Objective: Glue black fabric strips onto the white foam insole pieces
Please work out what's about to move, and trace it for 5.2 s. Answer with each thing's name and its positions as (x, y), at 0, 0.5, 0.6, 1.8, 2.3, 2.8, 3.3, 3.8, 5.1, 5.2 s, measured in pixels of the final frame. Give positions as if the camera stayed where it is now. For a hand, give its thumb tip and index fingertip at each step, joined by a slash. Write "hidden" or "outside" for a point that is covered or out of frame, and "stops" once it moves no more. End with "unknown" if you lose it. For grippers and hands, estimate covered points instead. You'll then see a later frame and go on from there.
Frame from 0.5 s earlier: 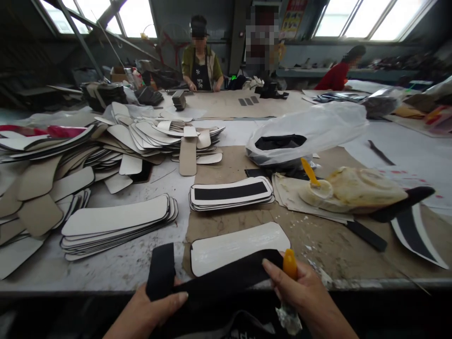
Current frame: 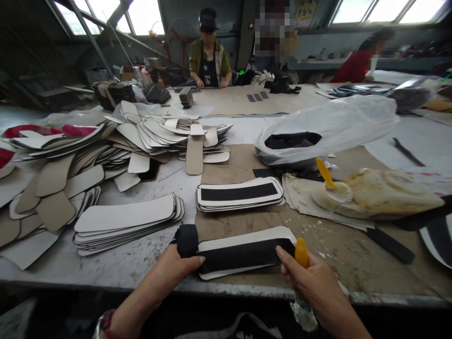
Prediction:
yellow-handled glue brush: (302, 273) (296, 253) (295, 251) (292, 249) (312, 248) (293, 244) (292, 242) (291, 240) (321, 250) (322, 255)
bundle of black fabric strips: (186, 241) (192, 237) (192, 237) (185, 238) (183, 239) (184, 240) (185, 240) (183, 241) (171, 245) (168, 248)
black fabric strip: (244, 255) (242, 251) (241, 250) (241, 249) (239, 249) (239, 250) (240, 251) (241, 252) (233, 253) (230, 257)
white foam insole piece: (245, 251) (245, 251) (245, 251) (245, 251) (245, 251) (245, 251) (245, 251) (245, 251) (233, 257) (230, 262)
left hand: (204, 257)/(201, 254) (207, 257)/(201, 255) (206, 255)/(201, 258) (208, 248)/(202, 255) (206, 248)/(192, 266) (207, 248)/(200, 252) (210, 250)/(199, 262) (210, 253)/(200, 265) (191, 250)/(189, 250) (189, 257)/(185, 241)
right hand: (277, 247)/(287, 271) (277, 240)/(281, 255) (277, 239)/(280, 250) (273, 240)/(279, 247) (291, 238)/(292, 246) (290, 243)/(290, 246) (291, 244)/(290, 247) (290, 244)/(290, 247) (292, 235)/(302, 243) (290, 238)/(299, 246)

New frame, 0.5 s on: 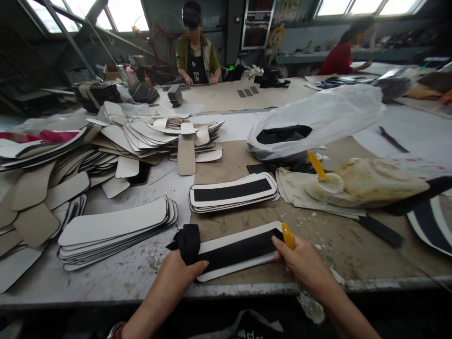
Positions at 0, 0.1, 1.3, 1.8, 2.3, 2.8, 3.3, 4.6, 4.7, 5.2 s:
yellow-handled glue brush: (292, 250) (291, 247) (289, 246) (308, 243) (290, 239) (288, 238) (287, 236) (317, 245) (318, 250) (321, 260)
bundle of black fabric strips: (187, 242) (186, 242) (179, 244) (177, 245) (179, 245) (179, 245) (177, 247) (164, 252) stops
black fabric strip: (239, 251) (238, 251) (238, 250) (236, 250) (236, 250) (237, 252) (238, 253) (229, 255) (227, 260) (226, 264)
white foam insole piece: (240, 251) (240, 251) (240, 251) (240, 251) (240, 251) (240, 251) (240, 251) (228, 260) (226, 265) (226, 270)
left hand: (203, 261)/(198, 259) (202, 260)/(198, 263) (203, 252)/(199, 259) (202, 252)/(188, 273) (203, 252)/(196, 257) (206, 254)/(195, 267) (206, 257)/(196, 271) (186, 256)/(184, 256) (184, 264)/(180, 246) unknown
right hand: (273, 237)/(278, 252) (273, 236)/(277, 247) (269, 237)/(276, 244) (287, 235)/(289, 242) (287, 239)/(287, 242) (287, 240)/(287, 242) (287, 239)/(287, 243) (287, 232)/(298, 239) (286, 235)/(295, 242) (297, 238)/(297, 244)

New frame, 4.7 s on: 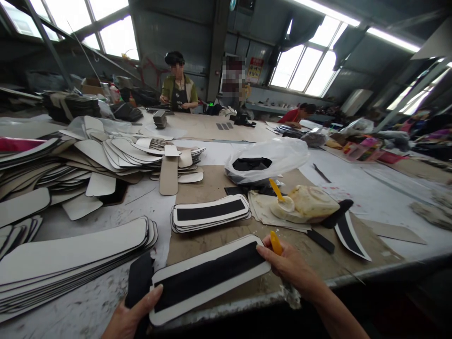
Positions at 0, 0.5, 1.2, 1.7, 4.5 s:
yellow-handled glue brush: (280, 256) (281, 262) (274, 249) (270, 255) hidden
white foam insole piece: hidden hidden hidden (204, 254) (205, 270)

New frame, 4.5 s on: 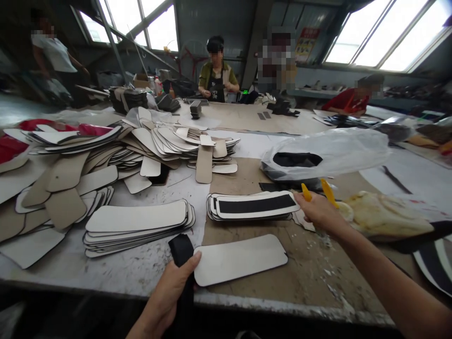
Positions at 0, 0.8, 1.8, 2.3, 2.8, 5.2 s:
yellow-handled glue brush: hidden (325, 226) (317, 248) (289, 291) (256, 284) (336, 265)
bundle of black fabric strips: (182, 254) (188, 256) (191, 256) (193, 256) (195, 256) (202, 251)
white foam insole piece: (240, 260) (247, 265) (246, 265) (248, 263) (250, 261) (257, 267)
left hand: (202, 252)/(202, 263) (211, 261)/(207, 269) (212, 265)/(207, 279) unknown

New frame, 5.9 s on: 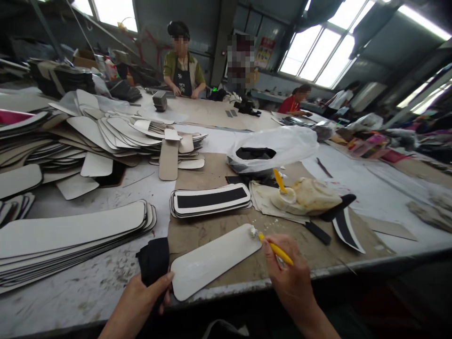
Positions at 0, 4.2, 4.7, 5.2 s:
yellow-handled glue brush: (272, 246) hidden hidden (255, 248)
bundle of black fabric strips: (154, 261) hidden hidden (144, 253)

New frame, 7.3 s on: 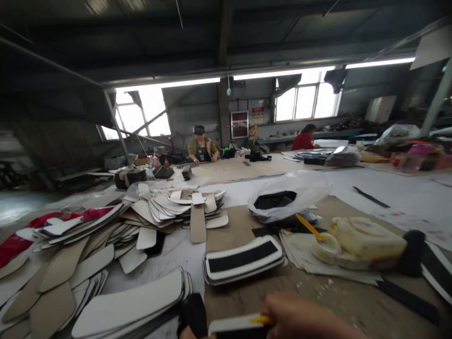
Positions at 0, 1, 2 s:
yellow-handled glue brush: (261, 320) (302, 303) (321, 301)
black fabric strip: (239, 333) (261, 333) (260, 331)
right hand: (269, 328)/(274, 326) (301, 317)/(310, 326) (304, 306)/(320, 321)

